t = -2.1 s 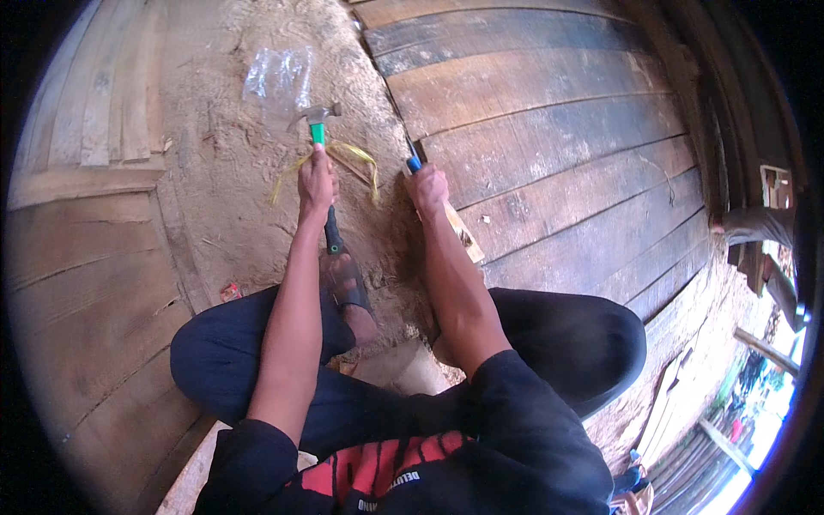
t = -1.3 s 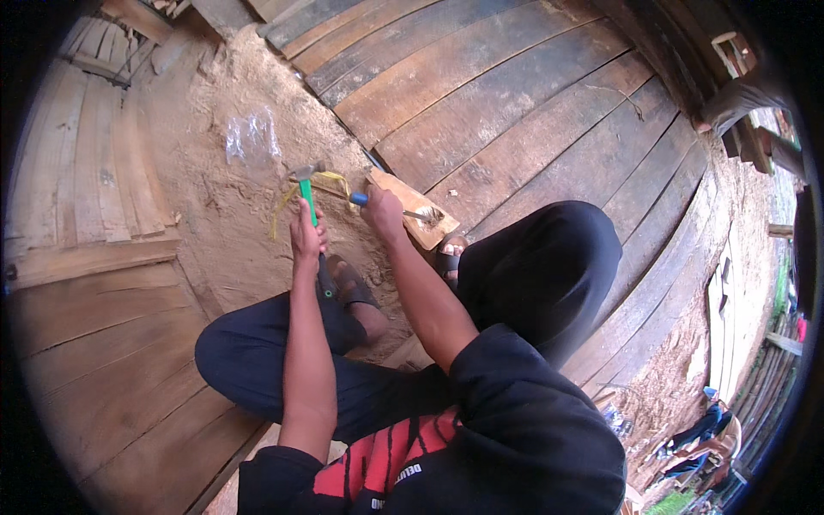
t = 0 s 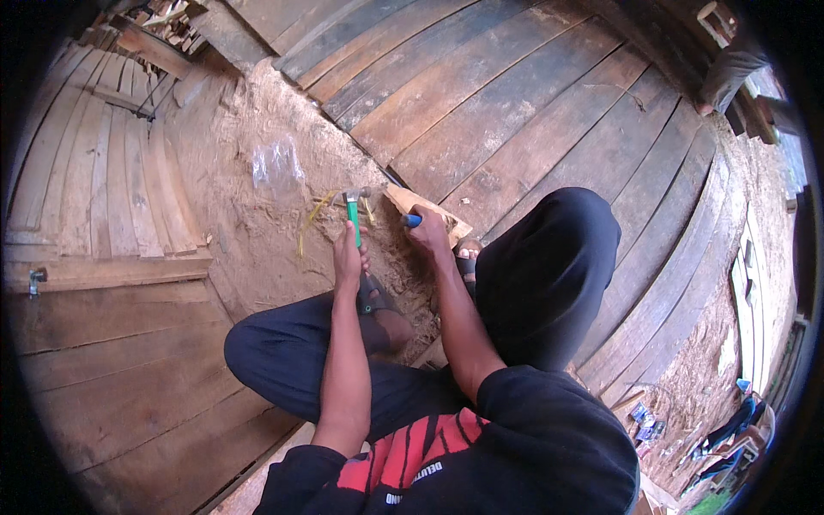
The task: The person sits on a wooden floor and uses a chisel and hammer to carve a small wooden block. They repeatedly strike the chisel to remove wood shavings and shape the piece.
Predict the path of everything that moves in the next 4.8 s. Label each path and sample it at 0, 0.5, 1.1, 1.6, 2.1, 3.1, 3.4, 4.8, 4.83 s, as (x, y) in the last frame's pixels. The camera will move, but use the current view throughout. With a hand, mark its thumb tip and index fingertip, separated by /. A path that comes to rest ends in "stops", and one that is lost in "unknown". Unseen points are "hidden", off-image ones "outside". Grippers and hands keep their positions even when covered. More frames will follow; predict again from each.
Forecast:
claw hammer with green and black handle: (355, 237) (351, 248) (353, 269) (360, 280) (360, 279) (357, 281) (359, 280) (370, 297) (370, 297)
chisel with blue handle: (427, 223) (412, 237) (409, 230) (410, 232) (407, 232) stops
left hand: (348, 224)/(365, 233) (348, 242)/(359, 241) (346, 262)/(360, 268) (352, 272)/(367, 279) (352, 269)/(365, 281) (347, 272)/(367, 279) (351, 271)/(369, 277) (364, 289)/(379, 295) (365, 288)/(380, 295)
right hand: (407, 223)/(412, 219) (397, 246)/(393, 233) (393, 237)/(395, 230) (396, 239)/(398, 233) (395, 238)/(397, 232) (394, 243)/(396, 235) (393, 241)/(393, 231) (392, 247)/(397, 238) (392, 246)/(397, 239)

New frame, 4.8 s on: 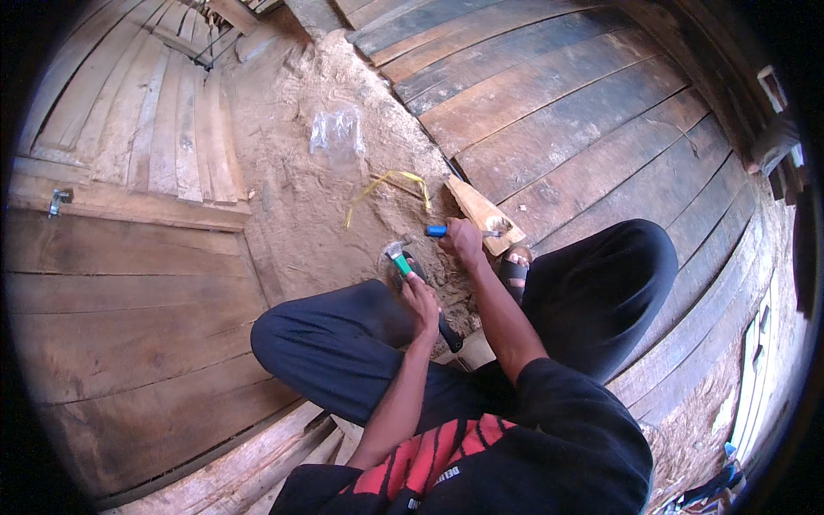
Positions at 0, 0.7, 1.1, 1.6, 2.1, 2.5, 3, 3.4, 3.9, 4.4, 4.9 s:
claw hammer with green and black handle: (413, 282) (412, 279) (396, 276) (402, 277) (410, 274) (419, 272) (424, 268) (413, 270) (404, 277) (394, 272) (398, 272)
chisel with blue handle: (458, 232) (456, 231) (456, 233) (460, 234) (460, 232) (462, 227) (470, 225) (463, 227) (459, 236) (450, 246) (450, 236)
left hand: (411, 272)/(423, 282) (409, 268)/(416, 275) (393, 269)/(406, 268) (394, 266)/(410, 274) (407, 266)/(413, 272) (412, 260)/(418, 268) (422, 257)/(422, 262) (405, 260)/(410, 263) (399, 263)/(410, 274) (388, 259)/(400, 268) (392, 259)/(405, 268)
right hand: (442, 237)/(448, 230) (445, 235)/(447, 229) (443, 237)/(447, 231) (447, 236)/(450, 233) (443, 238)/(447, 226) (447, 236)/(451, 223) (454, 229)/(459, 217) (436, 225)/(440, 220) (433, 244)/(437, 243) (425, 256)/(430, 254) (421, 247)/(426, 244)

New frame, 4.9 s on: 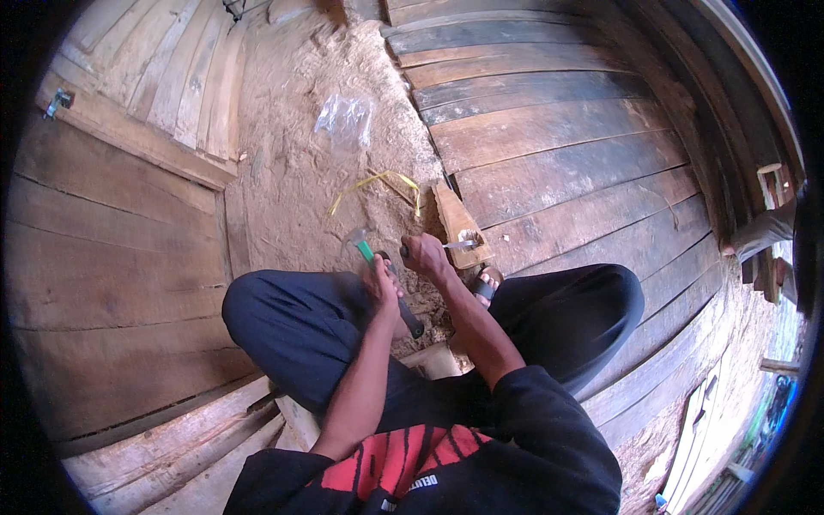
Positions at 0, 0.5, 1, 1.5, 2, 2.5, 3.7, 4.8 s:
right hand: (404, 251)/(409, 249) (409, 247)/(414, 247) (405, 242)/(410, 243) (404, 247)/(407, 246) (403, 233)/(407, 234) (404, 226)/(408, 226) (407, 236)/(410, 236) (405, 255)/(408, 251)

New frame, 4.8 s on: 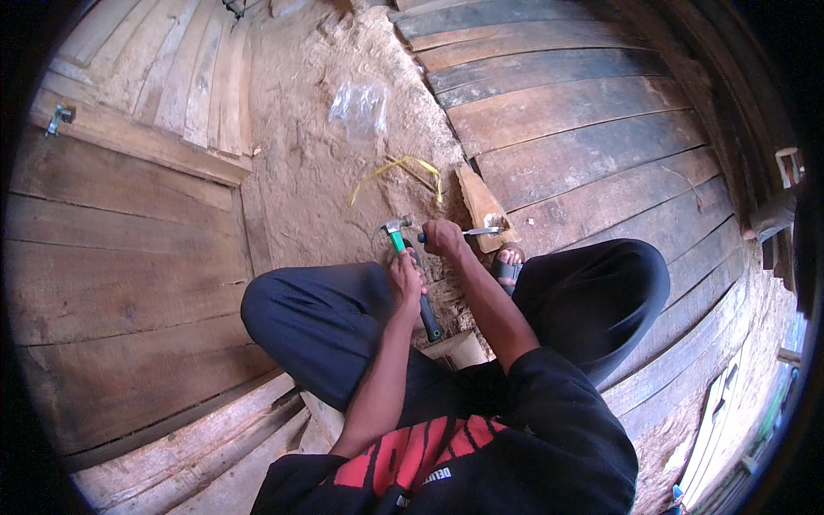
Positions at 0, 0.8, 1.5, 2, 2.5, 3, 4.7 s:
claw hammer with green and black handle: (408, 263) (419, 268) (422, 288) (421, 290) (415, 289) (413, 290) (424, 294)
left hand: (402, 250)/(412, 262) (415, 257)/(425, 264) (418, 279)/(428, 287) (418, 281)/(427, 292) (413, 278)/(420, 288) (415, 278)/(424, 289) (424, 282)/(432, 295)

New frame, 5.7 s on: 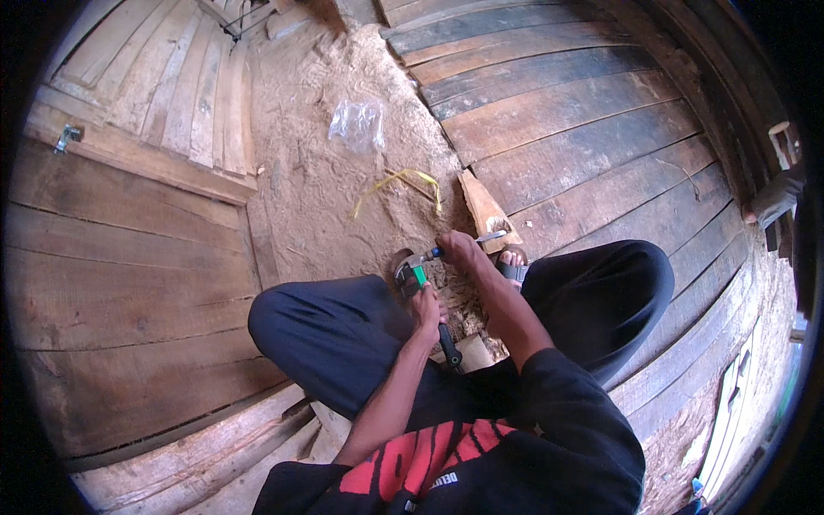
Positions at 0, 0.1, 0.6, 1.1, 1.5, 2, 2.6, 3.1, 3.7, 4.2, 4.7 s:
claw hammer with green and black handle: (427, 296) (425, 297) (421, 287) (431, 284) (392, 235) (385, 92) (465, 126) (460, 114) (457, 118) (450, 117) (436, 111)
chisel with blue handle: (465, 243) (463, 245) (505, 201) (573, 205) (639, 66) (561, 121) (593, 123) (606, 108) (511, 142) (489, 167) (494, 175)
left hand: (426, 283)/(433, 294) (424, 284)/(431, 295) (421, 273)/(426, 284) (432, 272)/(437, 282) (407, 226)/(404, 226) (401, 76)/(384, 103) (467, 125)/(452, 127) (475, 110)/(454, 115) (467, 113)/(458, 118) (462, 112)/(456, 125) (445, 110)/(429, 123)
right hand: (442, 254)/(443, 250) (440, 255)/(442, 251) (488, 184)/(491, 186) (569, 184)/(569, 191) (650, 38)/(642, 36) (542, 114)/(551, 122) (578, 116)/(585, 122) (582, 73)/(589, 90) (494, 128)/(498, 134) (479, 151)/(482, 159) (480, 162)/(486, 169)

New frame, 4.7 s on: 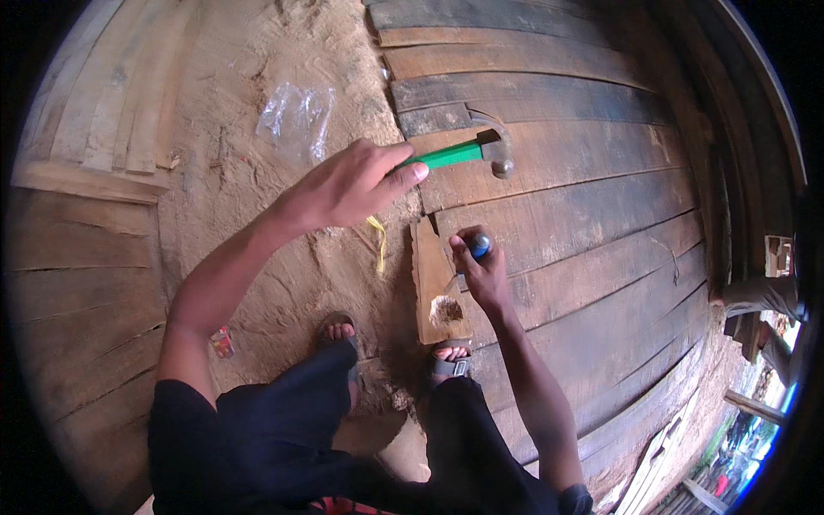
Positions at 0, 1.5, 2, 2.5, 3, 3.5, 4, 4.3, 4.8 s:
claw hammer with green and black handle: (406, 165) (387, 205) (389, 173) (384, 182) (385, 178) (387, 172) (391, 181) (395, 187) (374, 148)
chisel with blue handle: (467, 260) (459, 253) (459, 247) (453, 248) stops
left hand: (423, 171)/(389, 180) (404, 200)/(380, 209) (401, 179)/(378, 192) (398, 186)/(378, 201) (401, 181)/(381, 193) (401, 176)/(384, 190) (408, 182)/(410, 176) (413, 194)/(411, 189) (385, 156)/(388, 156)
right hand: (453, 239)/(457, 246) (449, 224)/(455, 239) (446, 217)/(453, 234) (436, 219)/(441, 231) (439, 214)/(446, 227) stops

